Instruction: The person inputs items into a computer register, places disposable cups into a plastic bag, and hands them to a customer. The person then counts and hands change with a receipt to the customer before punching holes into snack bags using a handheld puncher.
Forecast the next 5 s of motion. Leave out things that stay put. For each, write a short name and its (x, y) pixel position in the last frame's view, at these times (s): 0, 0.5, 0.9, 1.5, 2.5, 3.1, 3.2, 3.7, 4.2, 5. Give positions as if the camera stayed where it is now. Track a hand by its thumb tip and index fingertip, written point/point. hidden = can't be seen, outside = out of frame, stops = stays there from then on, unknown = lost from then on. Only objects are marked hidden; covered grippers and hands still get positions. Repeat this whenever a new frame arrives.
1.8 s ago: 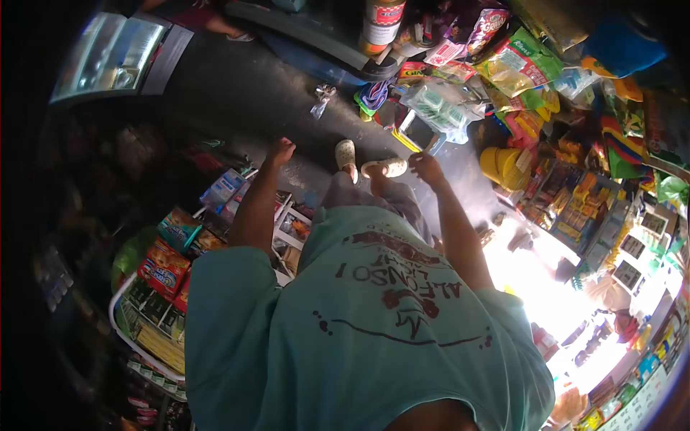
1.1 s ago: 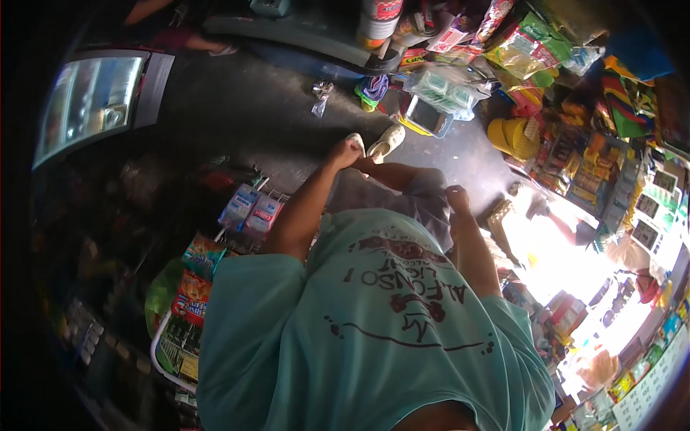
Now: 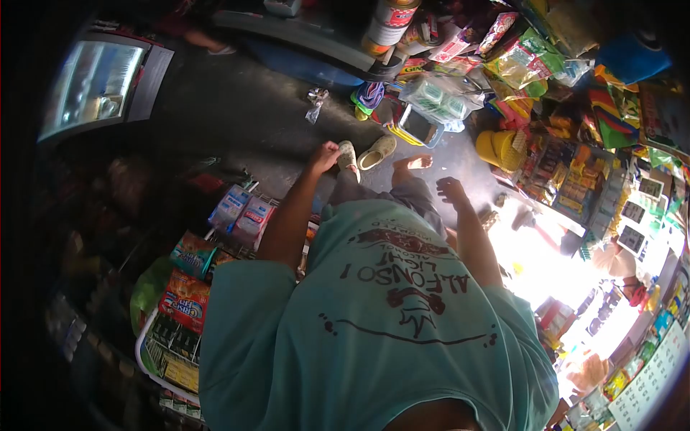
white paper receipt: hidden hidden hidden outside (276, 57) (369, 114) (382, 129) (377, 164) (372, 157) (392, 120)
small stack of coins: hidden hidden hidden hidden (274, 64) (378, 135) (388, 144) (402, 166) (417, 171) (439, 179)
left hand: (340, 151)/(338, 151) (316, 175)/(312, 177) (325, 152)/(322, 146) (229, 50)/(248, 30) (245, 54)/(271, 30) (350, 100)/(386, 106) (367, 109)/(399, 117) (378, 150)/(388, 149) (373, 143)/(386, 144) (404, 108)/(412, 114)
right hand: (437, 181)/(437, 182) (434, 175)/(431, 175) (432, 193)/(429, 193) (450, 174)/(447, 173) (425, 127)/(421, 127) (384, 147)/(383, 128) (395, 153)/(393, 140) (406, 169)/(400, 158) (419, 165)/(412, 164) (426, 183)/(416, 188)

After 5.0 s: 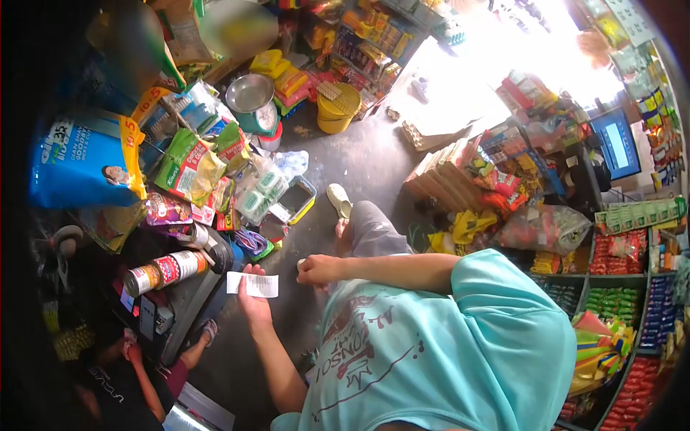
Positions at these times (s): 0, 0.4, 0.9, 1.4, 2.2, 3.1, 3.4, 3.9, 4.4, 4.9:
white paper receipt: (252, 284) (264, 298) (253, 331) (260, 338) (256, 328) (222, 322) (238, 312) (292, 243) (384, 134) (454, 87)
small stack of coins: (302, 263) (292, 272) (279, 283) (231, 287) (226, 299) (230, 304) (241, 268) (342, 177) (401, 133) (438, 75)
red banknote: (129, 339) (129, 339) (129, 339) (129, 339) (129, 339) (212, 351) (219, 331) (258, 246) (360, 125) (432, 61)
left hand: (242, 277)/(249, 265) (254, 292)/(260, 280) (241, 327)/(242, 319) (253, 329)/(251, 328) (240, 334)/(241, 326) (206, 348)/(202, 330) (218, 327)/(219, 312) (266, 238)/(267, 227) (371, 121)/(365, 124) (438, 61)/(436, 60)
right hand: (301, 281)/(306, 285) (289, 279)/(293, 282) (275, 271)/(274, 282) (227, 272)/(216, 288) (221, 284)/(210, 303) (219, 290)/(218, 308) (228, 260)/(231, 266) (297, 206)/(296, 209) (405, 134)/(396, 133) (458, 95)/(453, 91)

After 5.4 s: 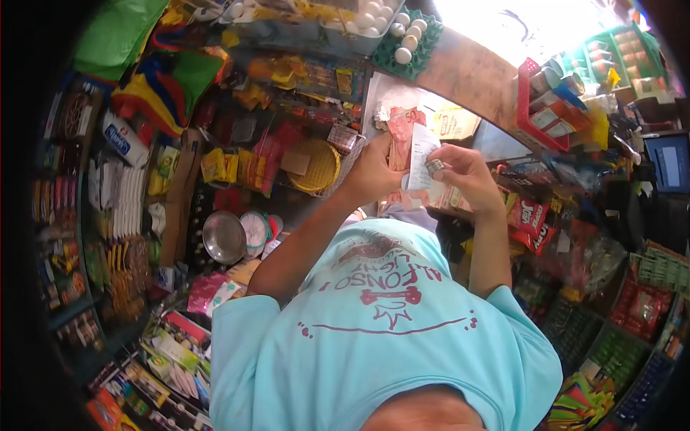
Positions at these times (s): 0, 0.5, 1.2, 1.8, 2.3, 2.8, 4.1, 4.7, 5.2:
white paper receipt: (423, 157) (448, 78) (488, 32) outside outside hidden hidden hidden hidden
small stack of coins: (434, 166) (458, 90) (496, 41) hidden hidden hidden hidden hidden hidden
red banknote: (404, 145) (450, 29) outside hidden hidden hidden hidden hidden hidden
green and white snack bag: hidden hidden hidden hidden hidden hidden (537, 224) (514, 205) (566, 243)
left hand: (421, 171)/(414, 144) (437, 65)/(439, 71) (478, 13)/(478, 21) (413, 64)/(414, 75) (346, 117)/(348, 122) (335, 146)/(336, 151) (490, 238)/(485, 231) (489, 184)/(482, 177) (541, 211)/(534, 217)
right hand: (436, 174)/(430, 160) (460, 95)/(456, 84) (495, 44)/(492, 36) outside outside (454, 163)/(456, 160) (504, 273)/(502, 272) (498, 208)/(502, 210) (544, 253)/(551, 241)

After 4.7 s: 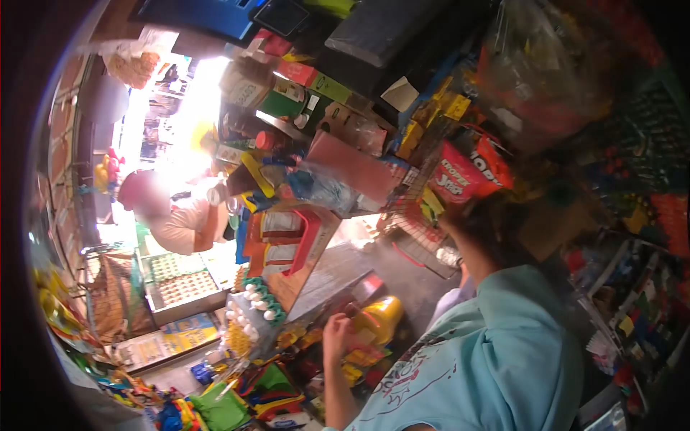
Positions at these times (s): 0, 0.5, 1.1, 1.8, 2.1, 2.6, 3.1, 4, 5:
green and white snack bag: (432, 205) (436, 245) (473, 255) (496, 220) (478, 258) (414, 331) (392, 339) outside outside
metal handheld hole puncher: hidden hidden hidden hidden (487, 215) (441, 265) (404, 258) (268, 334) (354, 376)
left hand: (346, 320)/(345, 315) (390, 262)/(406, 256) (445, 264)/(441, 254) (476, 235)/(466, 216) (460, 260)/(455, 240) (413, 295)/(403, 291) (357, 292)/(360, 274) (312, 360)/(325, 350) (325, 372)/(340, 365)
right hand: (439, 215)/(447, 203) (457, 264)/(438, 253) (456, 50)/(469, 33) (499, 158)/(491, 152) (486, 235)/(480, 221) (433, 282)/(435, 275) (400, 280)/(400, 267) (199, 320)/(204, 286) (249, 335)/(290, 370)

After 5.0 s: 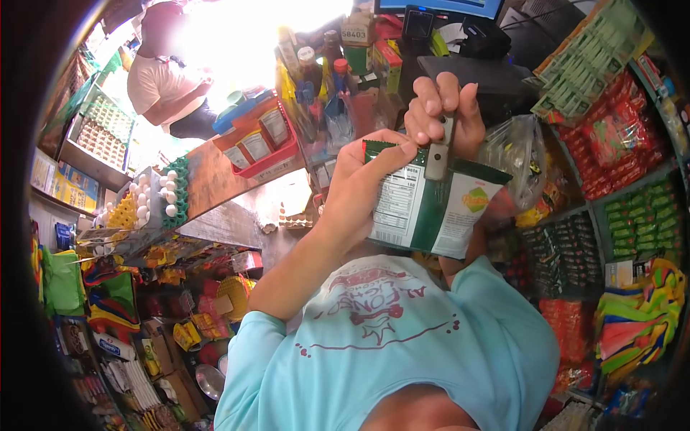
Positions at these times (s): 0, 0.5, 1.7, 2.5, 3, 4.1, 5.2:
green and white snack bag: (429, 203) (436, 203) (433, 215) (423, 214) (349, 237) (201, 181) (203, 180)
metal handheld hole puncher: (440, 148) (441, 158) (435, 169) (436, 175) (363, 156) hidden hidden
left hand: (409, 147)/(415, 152) (409, 150)/(414, 153) (407, 166)/(411, 170) (407, 173)/(411, 175) (322, 196)/(327, 196) (217, 162)/(197, 160) (334, 279)/(332, 275)
right hand: (478, 84)/(452, 107) (489, 82)/(465, 110) (463, 84)/(456, 126) (452, 93)/(448, 138) (411, 121)/(388, 131) (411, 211)/(416, 221) (403, 199)/(404, 199)

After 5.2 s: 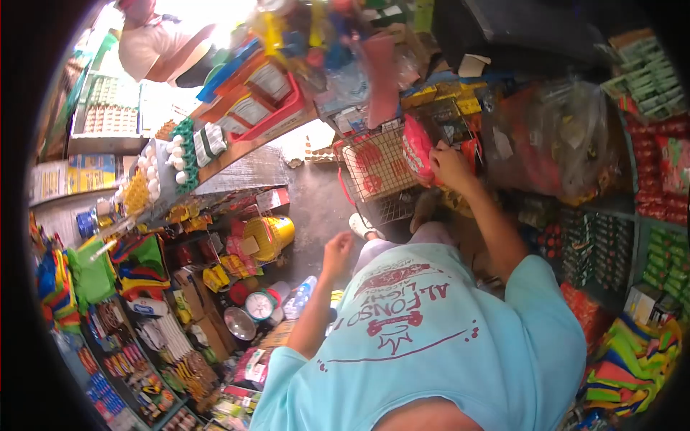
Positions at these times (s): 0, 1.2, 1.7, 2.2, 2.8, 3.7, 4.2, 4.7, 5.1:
metal handheld hole puncher: hidden (414, 197) outside outside (394, 426) (388, 351) (415, 298) (433, 298) (455, 302)
red Kropek snack bag: (418, 149) (351, 239) (381, 341) (399, 345) (404, 333) (395, 298) (403, 281) (413, 287) (438, 285)
left hand: (351, 240)/(350, 235) (304, 221)/(308, 213) (311, 384)/(331, 372) (379, 386)/(385, 377) (373, 354)/(399, 334) (369, 302)/(392, 274) (380, 264)/(398, 252) (398, 272)/(406, 263) (418, 277)/(447, 259)
right hand: (433, 160)/(435, 159) (387, 210)/(399, 204) unknown

